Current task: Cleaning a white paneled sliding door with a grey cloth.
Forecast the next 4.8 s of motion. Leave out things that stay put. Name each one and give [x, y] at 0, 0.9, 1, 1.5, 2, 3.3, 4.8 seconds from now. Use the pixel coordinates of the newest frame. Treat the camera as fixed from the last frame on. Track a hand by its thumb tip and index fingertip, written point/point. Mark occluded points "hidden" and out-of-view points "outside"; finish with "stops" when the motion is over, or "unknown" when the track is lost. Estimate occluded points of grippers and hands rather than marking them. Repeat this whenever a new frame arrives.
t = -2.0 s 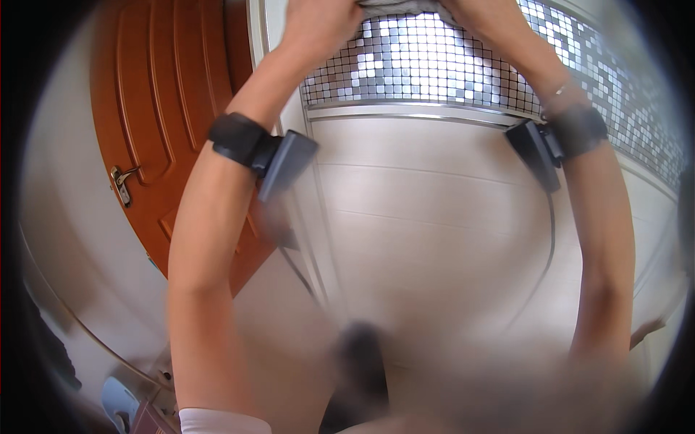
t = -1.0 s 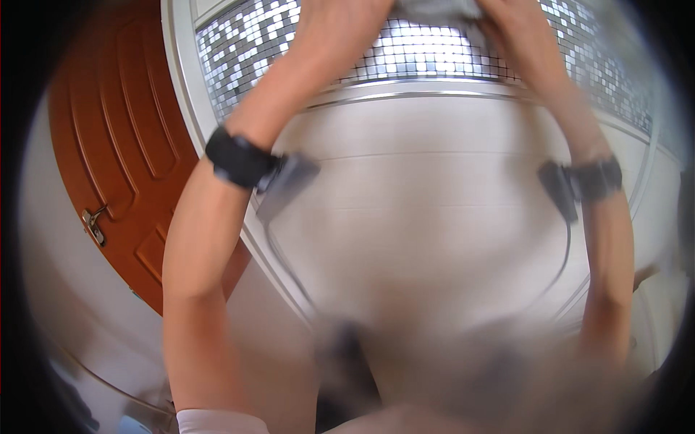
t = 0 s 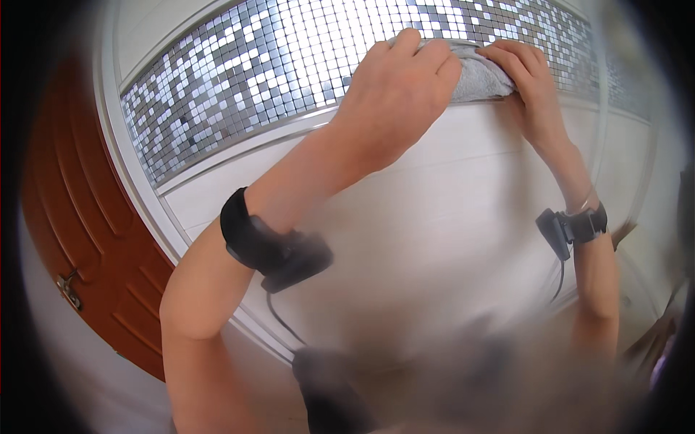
grey cloth: [472, 72] [563, 76] [558, 84] [312, 105] [178, 168] [609, 123] [155, 157]
left hand: [417, 82]/[431, 71] [526, 73]/[546, 65] [522, 86]/[541, 82] [258, 143]/[285, 102] [161, 191]/[160, 157] [591, 156]/[605, 143] [151, 186]/[139, 159]
right hand: [508, 80]/[484, 50] [574, 91]/[568, 63] [574, 99]/[567, 69] [382, 113]/[348, 75] [209, 163]/[198, 152] [619, 151]/[624, 118] [179, 131]/[168, 129]

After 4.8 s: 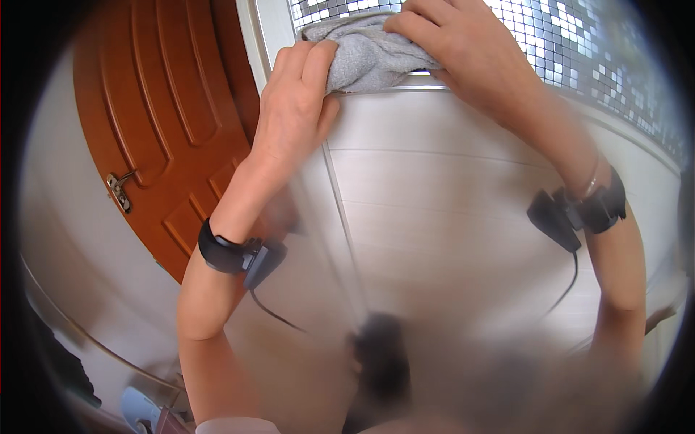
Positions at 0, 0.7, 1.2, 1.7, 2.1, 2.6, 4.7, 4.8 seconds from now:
grey cloth: [367, 52] [379, 59] [367, 22] [362, 19] [441, 48] [410, 61] [407, 297] [406, 297]
left hand: [325, 90]/[336, 44] [333, 93]/[339, 50] [326, 41]/outside [337, 45]/outside [358, 61]/[379, 12] [363, 80]/[376, 30] [379, 303]/[391, 289] [378, 303]/[389, 289]
right hand: [432, 40]/[417, 29] [441, 45]/[433, 41] [420, 23]/[405, 7] [397, 43]/[360, 15] [397, 122]/[394, 115] [455, 84]/[422, 38] [423, 314]/[410, 301] [421, 313]/[409, 300]

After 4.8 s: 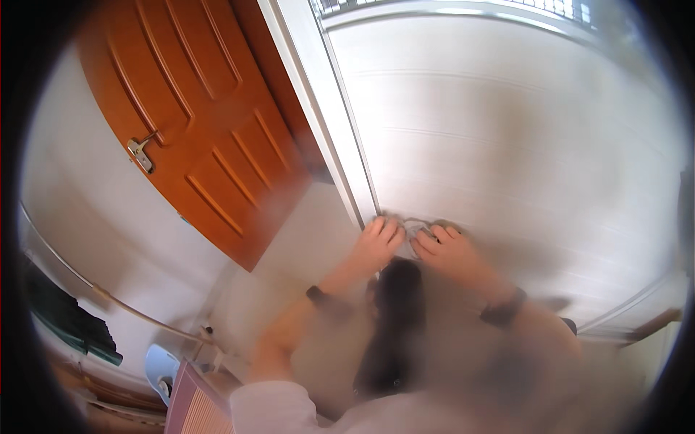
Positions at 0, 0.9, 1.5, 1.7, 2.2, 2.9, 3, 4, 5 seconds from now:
grey cloth: [414, 231] [625, 139] [571, 145] [626, 139] [656, 239] [617, 224] [649, 202] [652, 254] [634, 276]
left hand: [388, 238]/[398, 223] [632, 163]/[644, 148] [556, 135]/[573, 129] [629, 124]/[647, 123] [663, 238]/[664, 239] [619, 215]/[631, 214] [641, 189]/[656, 187] [585, 241]/[596, 239] [581, 244]/[592, 240]
right hand: [430, 247]/[416, 233] [629, 195]/[646, 179] [554, 179]/[574, 151] [616, 160]/[644, 137] [648, 248]/[661, 247] [603, 223]/[625, 218] [632, 208]/[655, 199] [643, 259]/[655, 260] [625, 277]/[635, 283]

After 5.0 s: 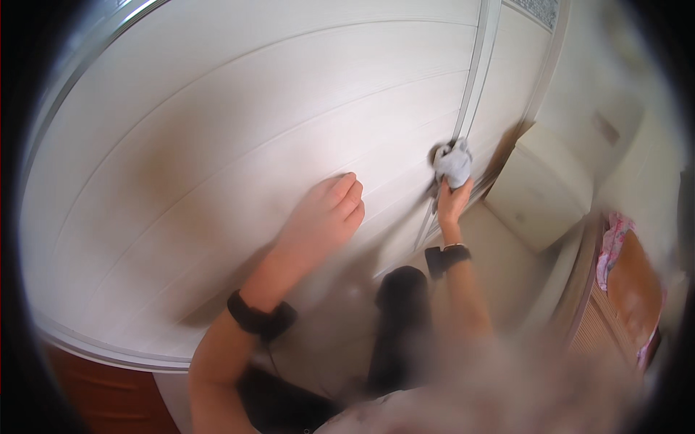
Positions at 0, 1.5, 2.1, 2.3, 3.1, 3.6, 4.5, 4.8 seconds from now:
grey cloth: [453, 164] [466, 122] [402, 26] [480, 32] [193, 64] [245, 245] [129, 266] [90, 263]
left hand: [346, 216]/[354, 204] [318, 233]/[331, 211] [226, 210]/[240, 180] [227, 209]/[224, 186] [157, 131]/[148, 79] [228, 263]/[229, 252] [129, 296]/[114, 277] [92, 283]/[80, 271]
right hand: [443, 173]/[459, 168] [450, 137]/[465, 127] [414, 63]/[434, 36] [460, 43]/[489, 26] [255, 69]/[196, 48] [277, 236]/[245, 235] [159, 250]/[131, 258] [108, 231]/[81, 249]

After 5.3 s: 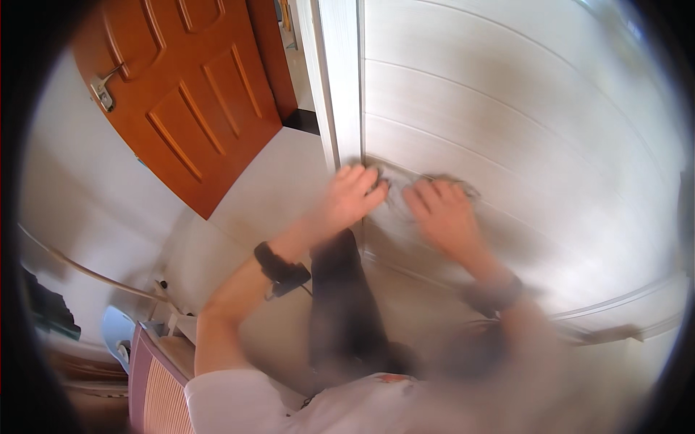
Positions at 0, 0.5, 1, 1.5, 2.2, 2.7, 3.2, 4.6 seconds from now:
grey cloth: [399, 195] [408, 165] [399, 224] [400, 209] [443, 215] [410, 198] [418, 230] [460, 248]
left hand: [365, 197]/[381, 185] [379, 171]/[386, 151] [380, 226]/[382, 212] [381, 213]/[383, 193] [424, 226]/[423, 203] [396, 210]/[390, 187] [403, 241]/[401, 219] [448, 247]/[448, 234]
right hand: [425, 210]/[409, 187] [431, 178]/[423, 157] [420, 231]/[411, 214] [423, 214]/[413, 197] [464, 225]/[455, 206] [437, 211]/[423, 187] [436, 239]/[424, 218] [477, 261]/[475, 238]

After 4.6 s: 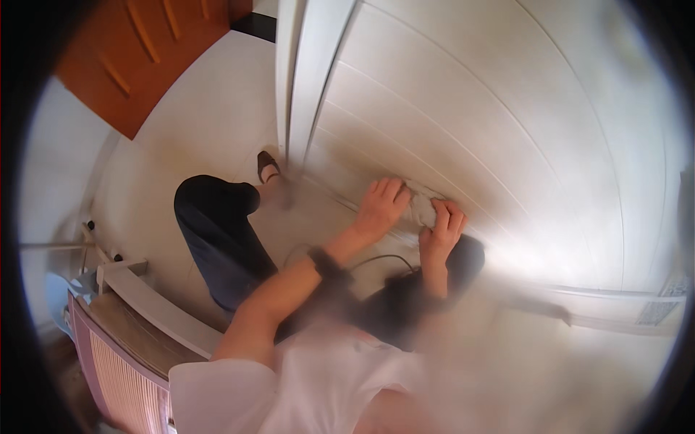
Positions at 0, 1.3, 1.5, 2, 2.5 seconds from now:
grey cloth: [420, 206] [377, 173] [366, 187] [350, 186] [360, 210]
left hand: [407, 202]/[410, 188] [356, 173]/[365, 147] [345, 181]/[339, 147] [320, 160]/[298, 131] [356, 220]/[353, 181]
right hand: [436, 224]/[441, 200] [371, 192]/[388, 163] [374, 204]/[383, 182] [360, 211]/[366, 193] [374, 224]/[364, 201]

